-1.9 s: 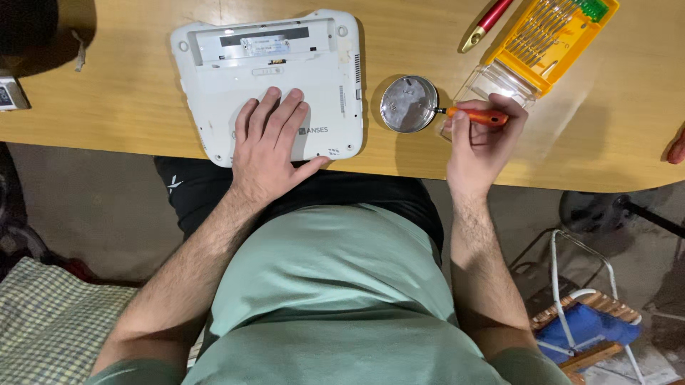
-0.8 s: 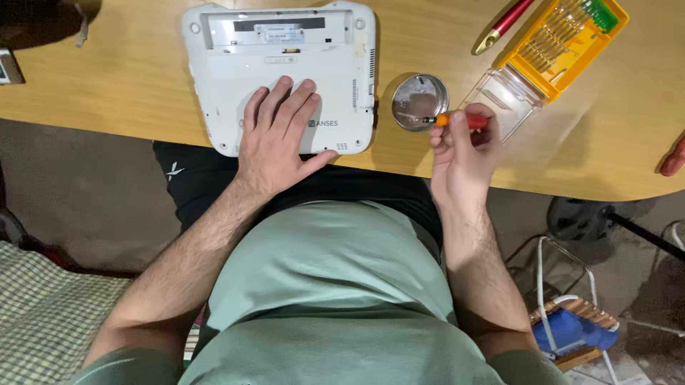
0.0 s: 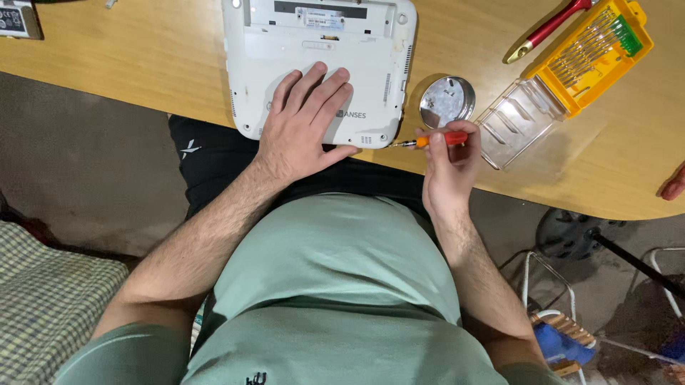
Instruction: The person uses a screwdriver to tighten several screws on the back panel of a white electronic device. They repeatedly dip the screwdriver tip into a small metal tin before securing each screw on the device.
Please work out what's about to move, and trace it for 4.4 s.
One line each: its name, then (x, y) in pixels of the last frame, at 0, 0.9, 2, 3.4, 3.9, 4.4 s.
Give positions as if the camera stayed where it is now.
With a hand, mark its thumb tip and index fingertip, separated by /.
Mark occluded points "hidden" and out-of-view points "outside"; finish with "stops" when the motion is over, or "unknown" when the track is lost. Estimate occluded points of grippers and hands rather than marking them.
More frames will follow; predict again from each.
orange-handled screwdriver: (432, 140) (427, 137) (415, 142) (403, 146) (392, 146) (383, 142)
left hand: (359, 147)/(348, 85) (358, 154)/(352, 137) (361, 158)/(364, 156) (363, 163)/(366, 151) (360, 163)/(362, 153) (374, 152)/(372, 128)
right hand: (437, 133)/(448, 130) (425, 130)/(444, 125) (400, 136)/(417, 136) (390, 140)/(403, 145) (390, 143)/(406, 151) (377, 140)/(403, 146)

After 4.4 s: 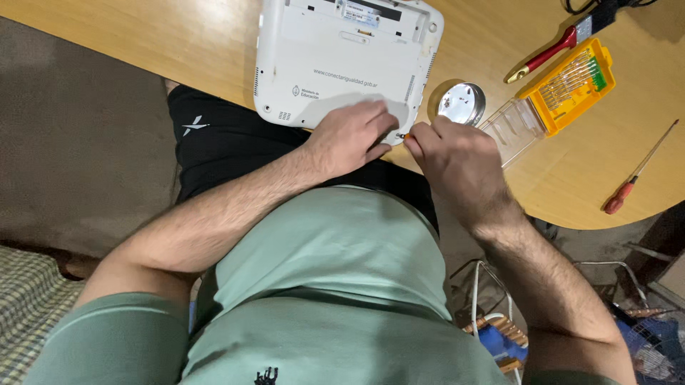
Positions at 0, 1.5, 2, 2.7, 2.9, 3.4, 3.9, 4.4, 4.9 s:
left hand: (392, 148)/(393, 125) (399, 143)/(397, 117) (399, 142)/(398, 118) (400, 142)/(397, 118) (400, 141)/(398, 117) (399, 142)/(399, 117) (399, 142)/(399, 117) (400, 142)/(400, 116) (404, 140)/(400, 117)
right hand: (407, 135)/(428, 144) (406, 138)/(434, 150) (404, 140)/(432, 147) (416, 135)/(433, 150) (409, 144)/(432, 149) (416, 135)/(434, 156) (410, 135)/(432, 152) (412, 137)/(432, 151) (410, 152)/(427, 152)

